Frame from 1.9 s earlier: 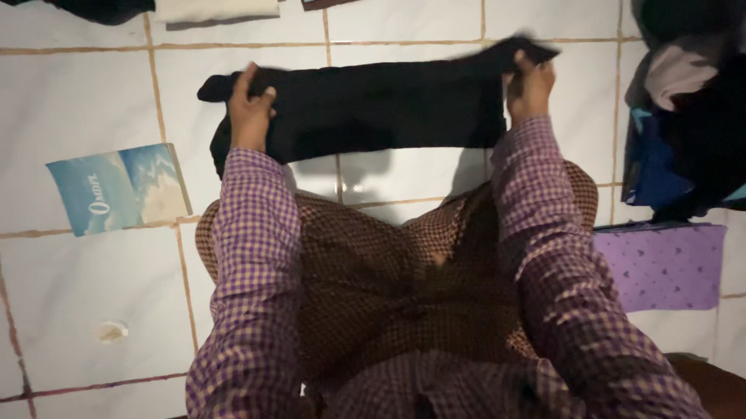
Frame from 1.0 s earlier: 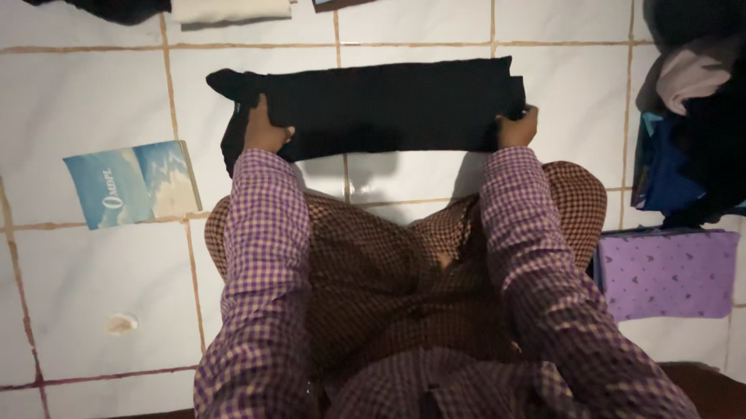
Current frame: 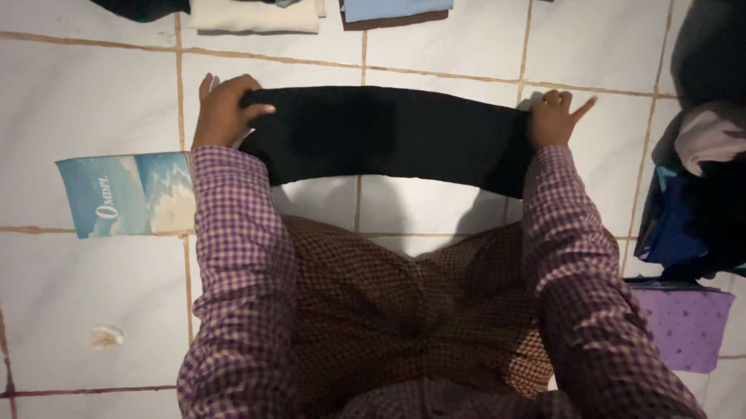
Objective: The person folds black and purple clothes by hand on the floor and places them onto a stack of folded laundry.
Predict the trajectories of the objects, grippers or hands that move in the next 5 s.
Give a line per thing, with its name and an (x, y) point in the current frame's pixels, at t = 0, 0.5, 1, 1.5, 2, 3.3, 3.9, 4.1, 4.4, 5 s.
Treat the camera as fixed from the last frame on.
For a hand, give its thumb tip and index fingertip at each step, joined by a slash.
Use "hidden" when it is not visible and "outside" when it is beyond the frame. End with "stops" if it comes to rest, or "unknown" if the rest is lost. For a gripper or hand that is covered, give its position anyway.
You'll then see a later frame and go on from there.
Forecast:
black garment: (387, 133) (388, 133) (392, 135) (411, 150) (408, 151) (416, 149) (422, 150) (422, 149) (411, 150) (428, 150)
left hand: (273, 115)/(258, 99) (352, 121)/(340, 80) (342, 157)/(300, 96) (395, 223)/(391, 176) (349, 179)/(321, 149) (323, 127)/(309, 105) (316, 150)/(305, 139) (328, 150)/(319, 143) (327, 139)/(316, 131) (333, 129)/(328, 113)
right hand: (539, 107)/(538, 103) (416, 153)/(425, 124) (498, 156)/(544, 161) (527, 164)/(543, 166) (532, 168)/(558, 166) (361, 109)/(348, 102) (352, 129)/(364, 124) (339, 135)/(343, 131) (314, 117)/(323, 123) (474, 144)/(470, 126)

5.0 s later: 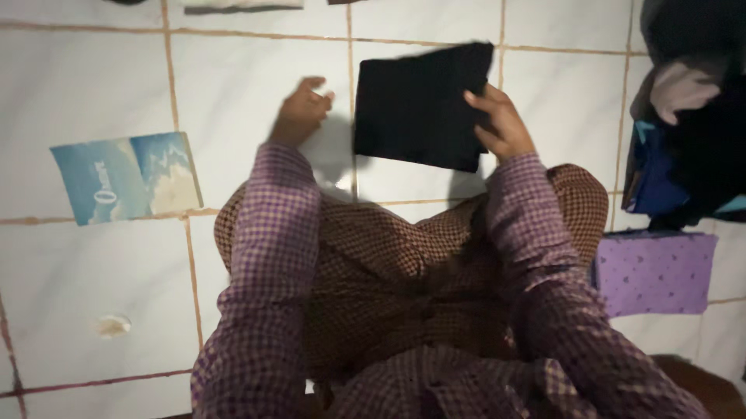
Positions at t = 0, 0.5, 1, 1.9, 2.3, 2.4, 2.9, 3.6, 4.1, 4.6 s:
black garment: (420, 109) (433, 113) (438, 117) (434, 111) (459, 111) (485, 107) (514, 138) (720, 247) (677, 296) (653, 287)
left hand: (327, 97)/(321, 83) (407, 150)/(409, 109) (416, 141)/(417, 106) (411, 102)/(393, 72) (460, 129)/(441, 100) (501, 158)/(503, 124) (532, 201)/(501, 175) outside (642, 260)/(644, 244) (611, 254)/(623, 243)
right hand: (463, 98)/(457, 82) (484, 118)/(481, 95) (456, 119)/(477, 89) (450, 110)/(488, 83) (457, 120)/(484, 106) (457, 123)/(462, 115) (496, 145)/(477, 135) (709, 282)/(699, 279) (705, 327)/(705, 315) (690, 307)/(690, 305)

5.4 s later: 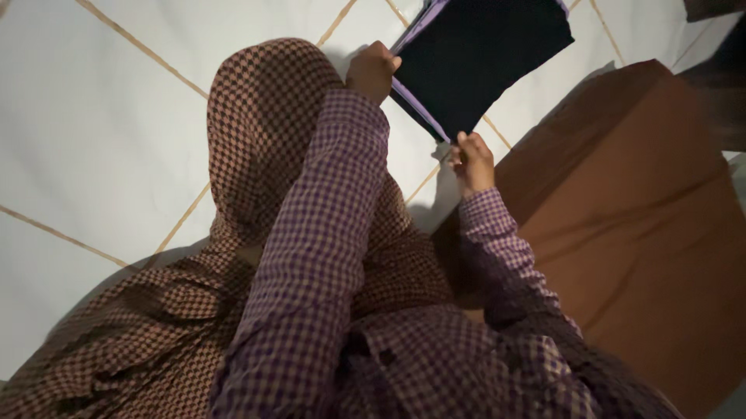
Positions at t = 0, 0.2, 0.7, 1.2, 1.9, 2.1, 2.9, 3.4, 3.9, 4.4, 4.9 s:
black garment: (476, 56) (472, 55) (473, 56) (485, 40) (467, 44) (457, 47) (452, 38) (464, 43) (466, 42) (463, 38) (466, 32)
left hand: (399, 61)/(387, 62) (389, 59)/(378, 61) (391, 63)/(377, 61) (418, 73)/(407, 57) (418, 149)/(460, 114) (414, 146)/(457, 115) (412, 144)/(454, 119) (420, 128)/(466, 122) (421, 125)/(460, 122) (419, 133)/(458, 123) (414, 84)/(403, 42)
right hand: (462, 135)/(466, 145) (468, 140)/(469, 149) (452, 141)/(454, 146) (469, 93)/(478, 67) outside (452, 11)/outside outside (545, 19)/(558, 24) (556, 14)/(572, 12) (477, 18)/outside (488, 4)/outside

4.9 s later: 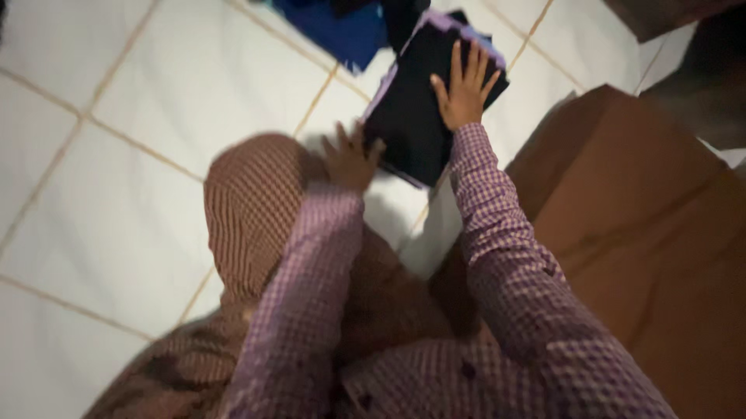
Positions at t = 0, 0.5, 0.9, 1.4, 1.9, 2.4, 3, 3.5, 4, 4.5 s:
black garment: (429, 102) (434, 112) (434, 112) (434, 112) (431, 116) (430, 123) (436, 117) (438, 116) (428, 109) (592, 190)
purple patterned folded clothes stack: (384, 87) (384, 87) (384, 87) (384, 87) (387, 167) (396, 174) (407, 170) (405, 170) (404, 167) (553, 173)
left hand: (384, 154)/(367, 124) (289, 122)/(275, 89) (67, 204)/(75, 179) (273, 130)/(280, 113) (365, 151)/(366, 147) (367, 150)/(363, 149) (383, 141)/(380, 141) (389, 141)/(371, 132) (389, 147)/(369, 127) (517, 223)/(506, 197)
right hand: (433, 81)/(458, 48) (444, 169)/(465, 156) (431, 193)/(448, 189) (418, 193)/(413, 192) (428, 182)/(426, 184) (439, 171)/(430, 172) (475, 152)/(445, 145) (500, 128)/(459, 127) (467, 112)/(454, 109) (638, 212)/(623, 204)

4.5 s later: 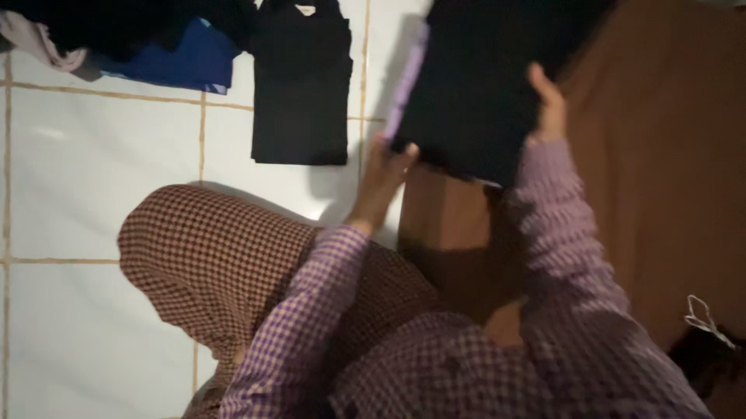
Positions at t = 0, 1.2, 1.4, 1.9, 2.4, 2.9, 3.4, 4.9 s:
black garment: (484, 76) (536, 133) (525, 125) (503, 120) (327, 89) (323, 97) (318, 94) (312, 90)
purple patterned folded clothes stack: (404, 87) (499, 119) stops
left hand: (414, 150)/(398, 129) (488, 159)/(481, 150) (475, 143)/(475, 140) (440, 162)/(428, 151) (266, 135)/(259, 128) (265, 144)/(252, 140) (265, 145)/(260, 142) (264, 146)/(259, 146)
right hand: (528, 75)/(519, 74) (481, 225)/(464, 212) (514, 173)/(503, 155) (552, 104)/(529, 96) outside/(353, 9) (346, 68)/(358, 57) (334, 49)/(342, 34) (344, 133)/(357, 131)

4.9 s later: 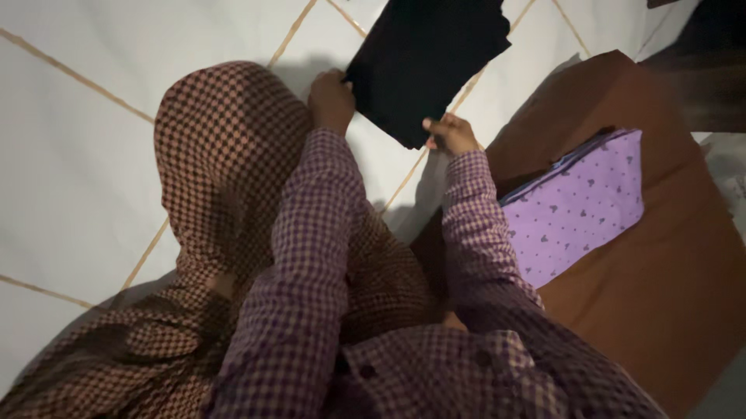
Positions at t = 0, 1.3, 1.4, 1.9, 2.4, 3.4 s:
black garment: (425, 61) (412, 60) (407, 58) (413, 64) (427, 54) (416, 62)
left hand: (349, 81)/(344, 76) (348, 83)/(342, 77) (347, 84)/(343, 77) (336, 82)/(334, 80) (371, 87)/(373, 65) (345, 107)/(353, 71)
right hand: (427, 121)/(440, 127) outside outside (393, 60)/(416, 27) (390, 78)/(419, 46) (436, 92)/(471, 87)

